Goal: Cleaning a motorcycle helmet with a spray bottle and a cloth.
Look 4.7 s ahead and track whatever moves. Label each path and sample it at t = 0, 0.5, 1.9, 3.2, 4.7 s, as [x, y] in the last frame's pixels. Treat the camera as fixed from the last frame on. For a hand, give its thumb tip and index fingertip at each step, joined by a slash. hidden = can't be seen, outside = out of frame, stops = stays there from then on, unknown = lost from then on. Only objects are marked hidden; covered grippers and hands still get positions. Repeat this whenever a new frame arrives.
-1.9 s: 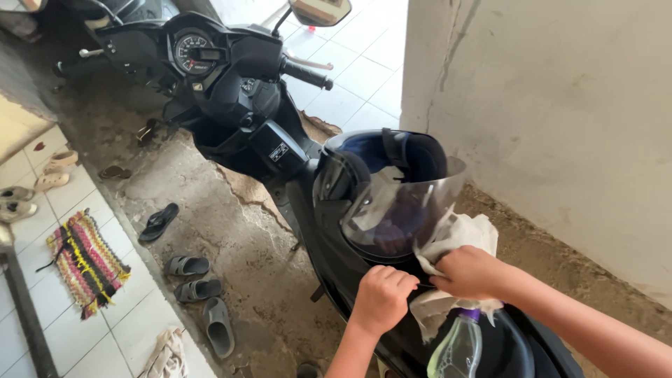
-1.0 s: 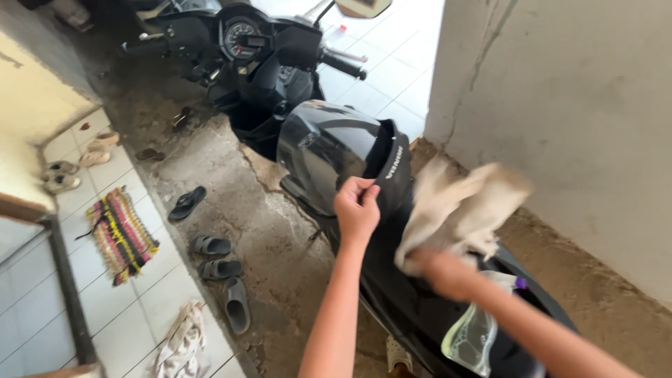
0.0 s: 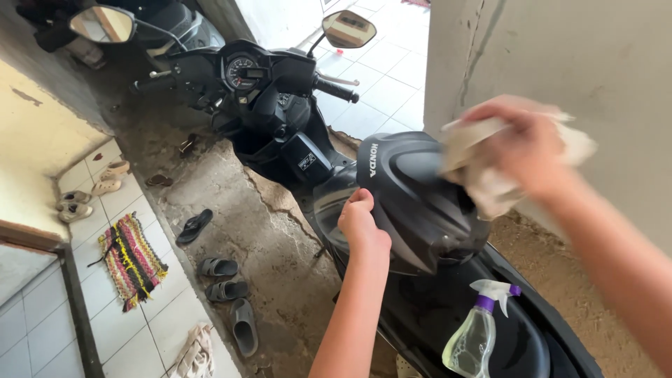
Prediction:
black Honda helmet: [412, 202] [370, 211] [381, 201] [368, 213] [383, 208]
beige cleaning cloth: [502, 163] [457, 181] [469, 248] [454, 249] [505, 183]
left hand: [368, 192]/[364, 184] [307, 199]/[318, 192] [329, 188]/[330, 186] [307, 205]/[311, 210] [328, 195]/[331, 197]
right hand: [489, 132]/[468, 115] [429, 211]/[408, 198] [428, 230]/[399, 206] [440, 236]/[395, 238] [485, 183]/[477, 151]

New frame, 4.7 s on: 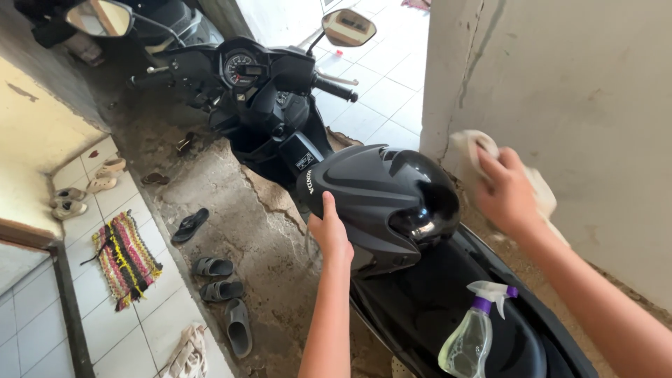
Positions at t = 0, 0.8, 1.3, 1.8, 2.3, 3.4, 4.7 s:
black Honda helmet: [380, 208] [379, 207] [388, 203] [390, 200] [404, 188] [399, 189] [373, 212]
beige cleaning cloth: [502, 184] [496, 241] [460, 230] [472, 229] [477, 236] [463, 263] [453, 265]
left hand: [325, 194]/[328, 196] [312, 197]/[318, 191] [332, 186]/[337, 183] [337, 174]/[344, 175] [360, 158]/[363, 158] [354, 159]/[358, 158] [307, 230]/[326, 228]
right hand: [482, 184]/[474, 151] [500, 197]/[477, 184] [443, 184]/[421, 173] [451, 201]/[439, 186] [433, 259]/[426, 244] [455, 230]/[451, 225] [459, 265]/[470, 250]

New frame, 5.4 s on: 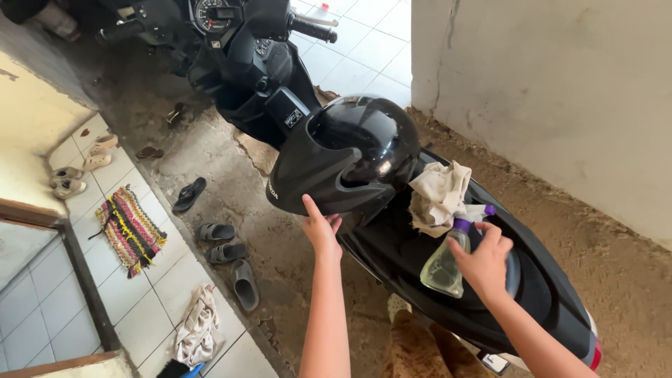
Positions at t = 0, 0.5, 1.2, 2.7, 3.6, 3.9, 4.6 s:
black Honda helmet: [346, 160] [346, 156] [351, 171] [375, 165] [370, 144] stops
clear spray bottle with purple and white trigger: [448, 259] [457, 270] [424, 247] [383, 206] [366, 211] [374, 225] [450, 237]
left hand: [306, 198]/[320, 201] [314, 191]/[289, 208] [272, 165]/[284, 183] [324, 86]/[323, 88] [318, 169]/[319, 164] [336, 203]/[337, 199] [392, 239]/[394, 237]
right hand: [450, 242]/[484, 225] [455, 252]/[480, 226] [420, 219]/[426, 177] [364, 212]/[385, 190] [346, 200]/[359, 188] [362, 214]/[370, 196] [441, 215]/[442, 192]

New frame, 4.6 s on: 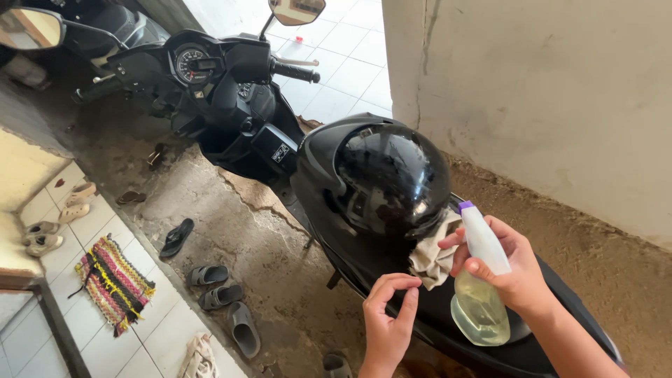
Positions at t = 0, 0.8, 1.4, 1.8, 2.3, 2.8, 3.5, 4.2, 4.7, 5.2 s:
black Honda helmet: [373, 184] [373, 184] [373, 184] [373, 184] [373, 184] [373, 184] [373, 184] [373, 184] [373, 184] [356, 185]
beige cleaning cloth: [435, 250] [435, 250] [435, 250] [435, 250] [452, 268] [461, 279] [462, 249] [508, 185] [388, 209] [392, 215]
clear spray bottle with purple and white trigger: [481, 286] [474, 330] [522, 330] [516, 312] [519, 313] [522, 318] [520, 299] stops
left hand: [415, 288]/[417, 284] [443, 319]/[438, 319] [489, 352]/[473, 310] [463, 271]/[416, 241] [440, 290]/[419, 262] [444, 309]/[439, 275] [465, 297]/[441, 263] [366, 208]/[366, 211] [317, 164]/[314, 154] [339, 141]/[342, 137]
right hand: [468, 262]/[460, 233] [438, 334]/[432, 296] [466, 293]/[480, 272] [478, 270]/[516, 259] [488, 279]/[531, 265] [491, 298]/[531, 279] [489, 293]/[474, 257] [573, 75]/[578, 68] [367, 194]/[381, 138] [404, 170]/[404, 158]

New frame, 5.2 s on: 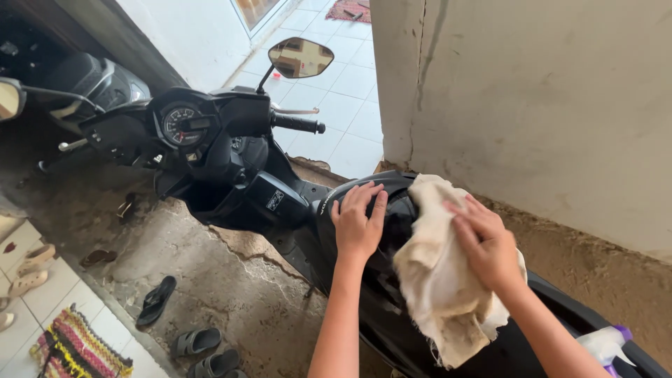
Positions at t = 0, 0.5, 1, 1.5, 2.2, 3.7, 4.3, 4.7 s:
black Honda helmet: [399, 236] [408, 245] [401, 255] [393, 251] [406, 250] [410, 241] [416, 247] [411, 251]
beige cleaning cloth: [454, 271] [491, 254] [451, 237] [436, 227] [459, 238] [437, 275] [477, 300] [535, 252]
left hand: [385, 196]/[381, 189] [370, 195]/[378, 192] [368, 201]/[376, 196] [350, 201]/[362, 181] [359, 198]/[354, 175] [367, 196]/[365, 184] [377, 205]/[362, 192] [358, 200]/[355, 195]
right hand: [459, 220]/[454, 206] [426, 240]/[427, 229] [406, 215]/[400, 197] [395, 279]/[388, 255] [439, 209]/[431, 197] [363, 320]/[367, 290] [470, 366]/[449, 348] [540, 267]/[552, 221]

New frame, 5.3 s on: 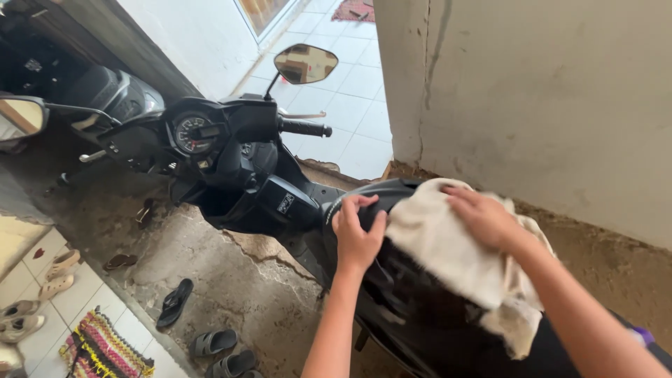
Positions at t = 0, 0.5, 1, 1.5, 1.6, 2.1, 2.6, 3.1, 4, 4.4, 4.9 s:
black Honda helmet: [415, 262] [399, 270] [401, 278] [401, 267] [396, 268] [378, 278] [380, 275] [400, 268] [416, 252] [410, 251] [403, 250]
beige cleaning cloth: [470, 254] [447, 217] [436, 236] [472, 272] [485, 277] [447, 256] [445, 264] [486, 265] [513, 292] [547, 309] [489, 305]
left hand: [381, 213]/[366, 201] [359, 235]/[337, 221] [375, 226]/[352, 220] [366, 226]/[347, 222] [361, 229]/[343, 224] [358, 266]/[324, 244] [395, 274]/[335, 244] [409, 240]/[349, 217] [447, 209]/[378, 190] [442, 214]/[395, 175] [434, 218]/[397, 189]
right hand: [450, 201]/[445, 189] [449, 192]/[433, 187] [396, 223]/[390, 204] [483, 247]/[472, 228] [493, 257]/[482, 238] [426, 238]/[419, 214] [412, 263]/[396, 242] [469, 264]/[475, 247] [473, 299]/[482, 271] [456, 290]/[469, 264] [460, 303]/[476, 281]

